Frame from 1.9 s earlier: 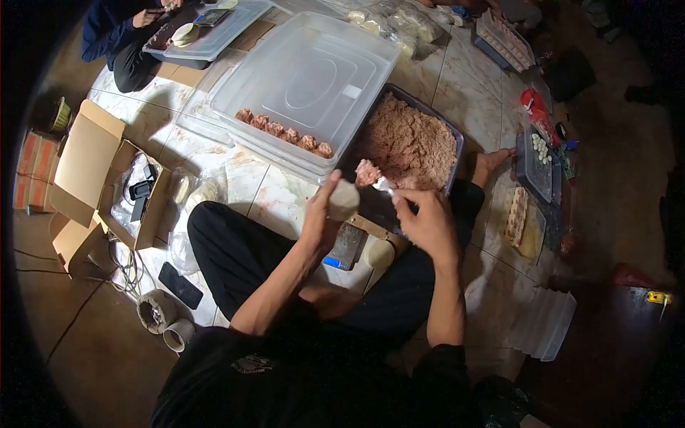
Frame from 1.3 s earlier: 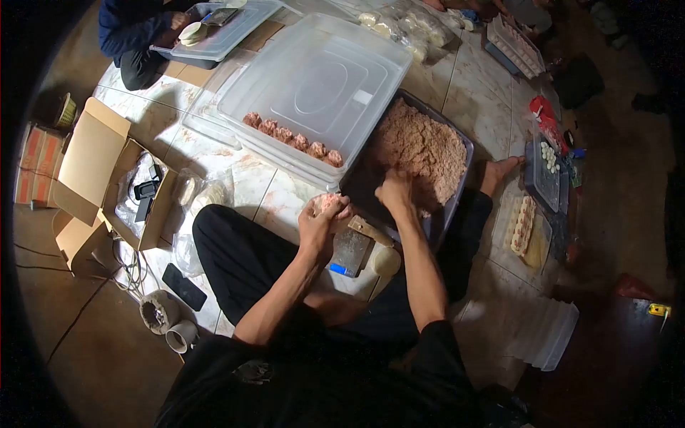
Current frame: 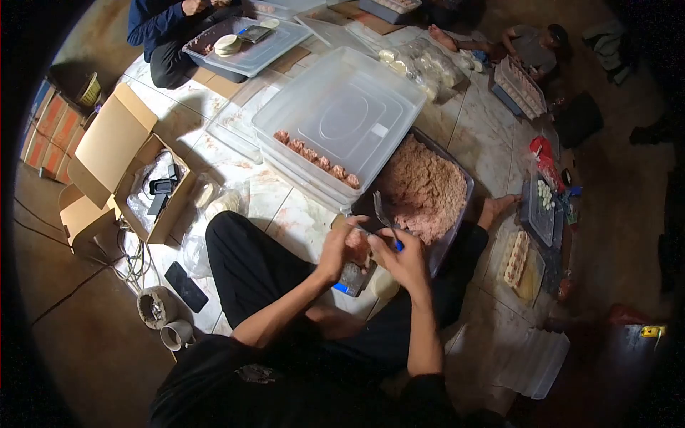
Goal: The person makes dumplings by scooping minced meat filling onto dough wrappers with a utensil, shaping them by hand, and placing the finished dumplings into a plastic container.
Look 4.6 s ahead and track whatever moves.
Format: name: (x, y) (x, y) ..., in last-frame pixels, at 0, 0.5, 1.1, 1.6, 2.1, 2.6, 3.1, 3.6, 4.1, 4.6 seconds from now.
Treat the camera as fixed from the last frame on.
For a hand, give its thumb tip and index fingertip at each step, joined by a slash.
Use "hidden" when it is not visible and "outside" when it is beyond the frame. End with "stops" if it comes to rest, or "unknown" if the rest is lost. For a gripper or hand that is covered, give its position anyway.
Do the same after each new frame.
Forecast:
metal fork with blue handle: (387, 225) (435, 237) (396, 267) (407, 269) (424, 261) (428, 249) (431, 255) (412, 257) (381, 277) (420, 256)
meat dumpling in round wrapper: (356, 245) (362, 235) (363, 221) (359, 240) (357, 231) (370, 252) (346, 241) (318, 237) (349, 273) (350, 272)
left hand: (350, 223)/(368, 229) (380, 249)/(371, 236) (397, 255)/(380, 221) (389, 255)/(373, 238) (381, 254)/(365, 236) (391, 257)/(374, 246) (374, 256)/(367, 248) (343, 244)/(332, 240) (350, 282)/(351, 255) (352, 236)/(364, 249)
right hand: (374, 238)/(381, 239) (422, 245)/(420, 238) (403, 274)/(401, 271) (408, 279)/(406, 274) (428, 274)/(427, 271) (427, 265)/(425, 268) (436, 264)/(433, 262) (421, 263)/(427, 267) (382, 289)/(387, 291) (427, 251)/(428, 252)

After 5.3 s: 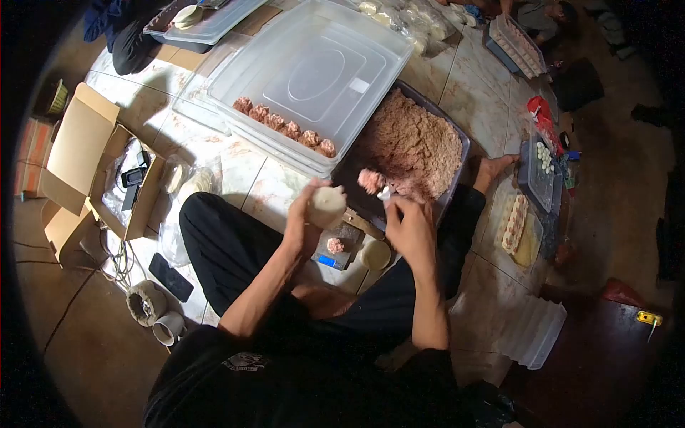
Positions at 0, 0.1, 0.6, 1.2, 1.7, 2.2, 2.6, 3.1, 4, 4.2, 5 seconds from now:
metal fork with blue handle: (385, 194) (364, 221) (378, 172) (377, 217) (390, 185) (360, 230) (353, 225) (343, 218) (410, 229) (377, 255) (408, 249)
meat dumpling in round wrapper: (326, 204) (347, 201) (316, 215) (315, 208) (307, 206) (331, 213) (316, 211) (323, 211) (338, 220) (357, 235) (350, 238)
left hand: (317, 186)/(335, 187) (362, 201)/(364, 192) (304, 192)/(325, 197) (294, 186)/(324, 192) (290, 188)/(317, 186) (303, 182)/(346, 195) (291, 188)/(326, 190) (300, 183)/(339, 192) (354, 228)/(347, 212) (368, 243)/(362, 230) (377, 257)/(365, 228)
right hand: (391, 202)/(392, 206) (366, 228)/(365, 228) (382, 180)/(388, 175) (388, 226)/(389, 232) (397, 189)/(399, 193) (364, 235)/(371, 242) (380, 190)/(384, 183) (346, 229)/(352, 233) (407, 235)/(398, 228) (374, 253)/(371, 247) (406, 263)/(405, 264)

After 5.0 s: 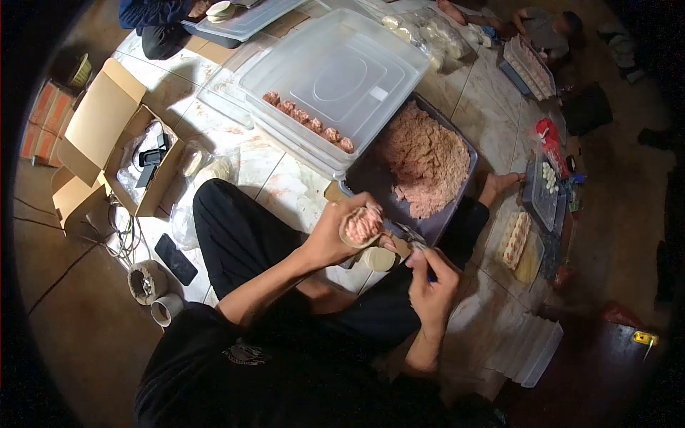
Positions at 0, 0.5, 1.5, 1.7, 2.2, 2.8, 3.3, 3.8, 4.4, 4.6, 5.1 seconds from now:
metal fork with blue handle: (415, 242) (409, 251) hidden hidden (415, 242) (393, 252) (420, 246) (408, 256) (392, 247) (441, 240) (380, 244)
meat dumpling in round wrapper: (362, 226) (392, 228) (379, 168) (364, 199) (380, 231) (366, 235) (358, 206) (374, 233) (376, 232) stops
left hand: (386, 245)/(376, 217) (388, 225)/(404, 219) (354, 219)/(353, 219) (370, 221)/(372, 194) (384, 247)/(392, 209) (388, 257)/(379, 232) (383, 222)/(374, 217) (385, 245)/(380, 232) (386, 237)/(376, 226) (387, 242)/(383, 225) (385, 232)/(376, 220)
right hand: (412, 255)/(411, 256) (417, 234)/(407, 236) (373, 173)/(380, 160) (383, 213)/(369, 196) (417, 250)/(415, 254) (386, 257)/(388, 257) (427, 257)/(428, 256) (410, 258)/(415, 263) (402, 256)/(407, 263) (448, 249)/(446, 263) (390, 254)/(394, 263)

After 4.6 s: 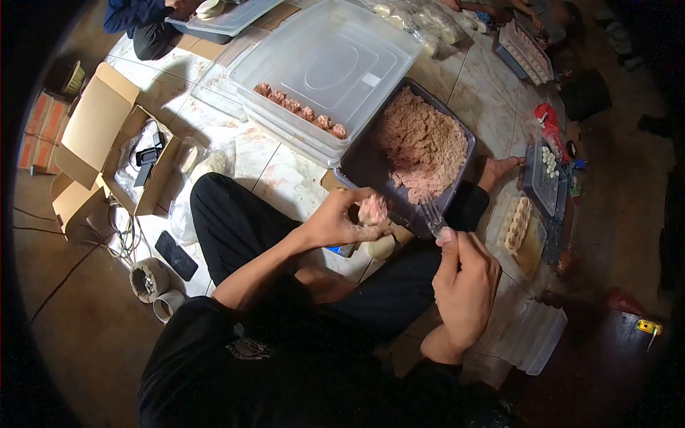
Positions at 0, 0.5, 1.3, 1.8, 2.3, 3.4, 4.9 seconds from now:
metal fork with blue handle: (437, 223) (375, 229) (400, 224) (388, 191) (388, 191) (391, 185) (379, 232)
meat dumpling in round wrapper: hidden hidden hidden (341, 232) (304, 112) (249, 82) (249, 82)
meat dumpling in round wrapper: (372, 211) (375, 213) (360, 216) (306, 201) (347, 231) (371, 174) (337, 205)
left hand: (383, 227)/(378, 210) (381, 217)/(371, 205) (370, 224)/(367, 215) (341, 205)/(312, 212) (341, 244)/(350, 225) (383, 167)/(380, 185) (356, 213)/(344, 202)
right hand: (444, 232)/(443, 246) (386, 238)/(391, 248) (407, 236)/(409, 241) (331, 245)/(335, 223) (304, 121)/(300, 100) (392, 193)/(400, 189) (393, 243)/(397, 246)

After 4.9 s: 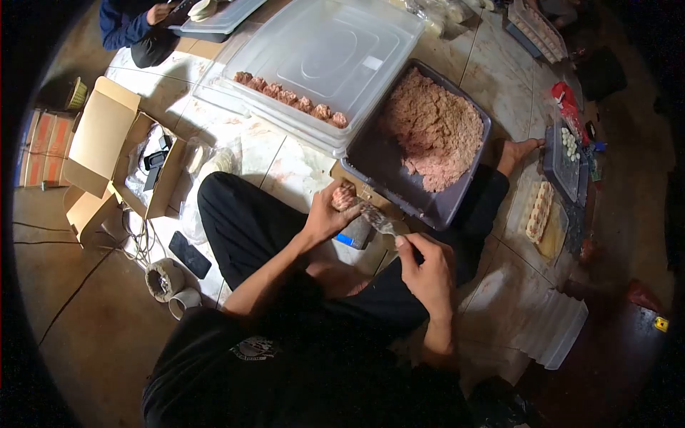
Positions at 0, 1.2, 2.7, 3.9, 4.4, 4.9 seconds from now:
metal fork with blue handle: (385, 226) (384, 241) (433, 213) (404, 178) stops
meat dumpling in round wrapper: (344, 197) (368, 211) (352, 200) (366, 200) (357, 149) (349, 109)
left hand: (364, 205)/(351, 193) (372, 227)/(363, 220) (375, 217)/(359, 213) (372, 232)/(359, 165) (290, 185)/(297, 188) (387, 249)/(392, 243)
right hand: (401, 238)/(406, 240) (407, 250)/(411, 253) (439, 213)/(444, 219) (360, 226)/(352, 169) (304, 89)/(342, 98) (413, 163)/(423, 154)

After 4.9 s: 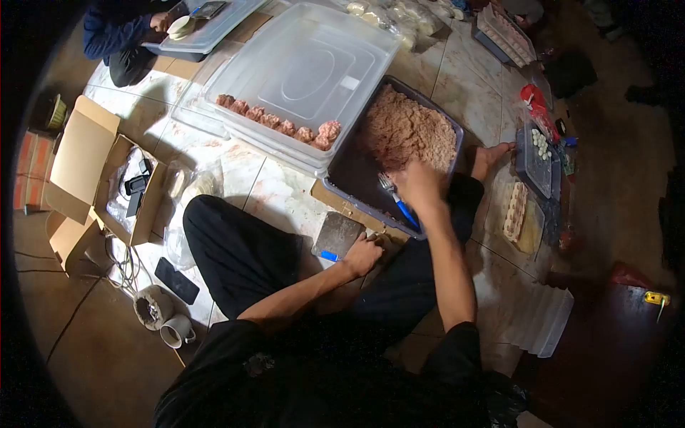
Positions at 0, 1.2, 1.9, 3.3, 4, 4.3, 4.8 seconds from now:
metal fork with blue handle: (397, 199) (375, 176) (370, 219) (342, 223) (385, 219) (391, 229) (398, 244)
meat dumpling in round wrapper: hidden (317, 196) (338, 192) (316, 210) (343, 215) (340, 212) (338, 225)
left hand: (371, 261)/(376, 255) (314, 181)/(320, 178) (320, 167)/(342, 172) (288, 179)/(335, 182) (360, 224)/(352, 206) (365, 226)/(354, 211) (369, 235)/(354, 201)
right hand: (392, 179)/(401, 169) (379, 179)/(378, 184) (384, 236)/(379, 231) (354, 232)/(357, 223) (383, 228)/(379, 223) (395, 239)/(392, 231) (393, 255)/(391, 249)

